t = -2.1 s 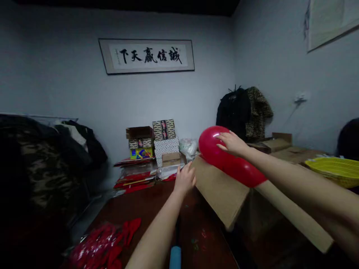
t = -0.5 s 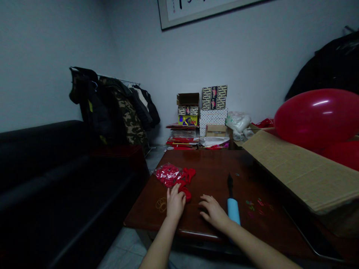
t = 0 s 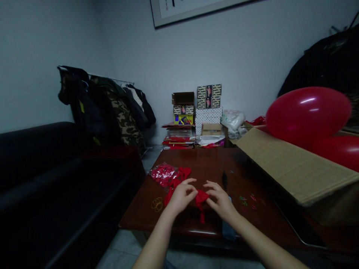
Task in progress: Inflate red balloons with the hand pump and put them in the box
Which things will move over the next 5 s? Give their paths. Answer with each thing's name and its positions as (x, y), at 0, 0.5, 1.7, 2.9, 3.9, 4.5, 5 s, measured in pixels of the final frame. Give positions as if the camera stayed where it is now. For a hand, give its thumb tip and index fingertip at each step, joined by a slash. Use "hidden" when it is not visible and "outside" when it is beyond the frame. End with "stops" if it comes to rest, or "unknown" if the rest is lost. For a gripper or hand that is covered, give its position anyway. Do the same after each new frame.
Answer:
small red balloon: (201, 200) (207, 188) (203, 187) stops
blue and black hand pump: (227, 220) (227, 220) (229, 221) (242, 246) (241, 246) (237, 237) (234, 238)
left hand: (197, 192)/(198, 196) (197, 197)/(196, 195) (200, 189)/(202, 192) (203, 190)/(204, 190) (208, 192)/(211, 192) (206, 189)/(207, 188) (207, 190)/(208, 189)
right hand: (206, 198)/(204, 198) (216, 184)/(219, 177) (232, 232)/(232, 221) (251, 266)/(247, 246) (252, 254)/(246, 250) (247, 245)/(240, 241) (245, 245)/(238, 242)

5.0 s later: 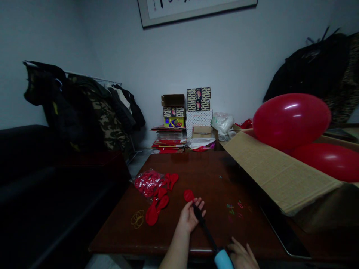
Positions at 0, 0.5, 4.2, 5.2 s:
small red balloon: (189, 196) (187, 190) (186, 182) (187, 181)
blue and black hand pump: (221, 256) (210, 231) (203, 228) (211, 246)
left hand: (193, 201)/(195, 199) (193, 195)/(194, 198) stops
right hand: (232, 264)/(225, 260) (212, 241)/(214, 230) (205, 238)/(209, 234) (214, 257)/(217, 252)

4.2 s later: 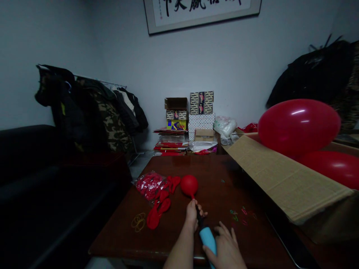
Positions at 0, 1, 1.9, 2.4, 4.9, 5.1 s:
blue and black hand pump: (206, 235) (214, 254) (211, 246) (210, 241) (211, 247) (205, 235)
right hand: (208, 246)/(212, 241) (218, 266)/(220, 261) unknown

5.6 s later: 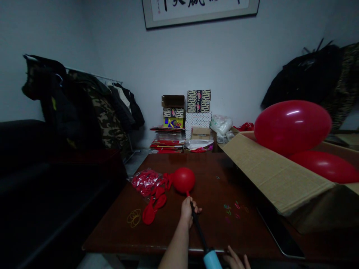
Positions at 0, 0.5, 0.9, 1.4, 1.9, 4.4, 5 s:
blue and black hand pump: (206, 233) (213, 237) (205, 228) (209, 235) (213, 241) (220, 261) (205, 226)

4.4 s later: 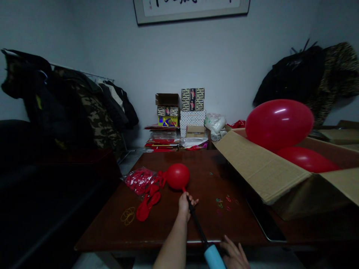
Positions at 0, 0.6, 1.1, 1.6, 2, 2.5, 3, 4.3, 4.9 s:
blue and black hand pump: (211, 251) (198, 220) (202, 227) (207, 236) (199, 223) (200, 225) (202, 227) (208, 235) (199, 225)
right hand: (224, 259)/(222, 267) (198, 225)/(202, 219) unknown

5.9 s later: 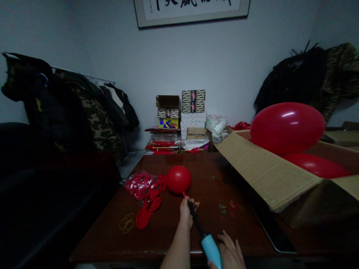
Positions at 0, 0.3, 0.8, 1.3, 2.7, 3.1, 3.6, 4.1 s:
blue and black hand pump: (208, 242) (199, 226) (205, 236) (212, 246) (206, 238) (202, 230) stops
right hand: (215, 258)/(215, 248) (201, 235)/(204, 225) unknown

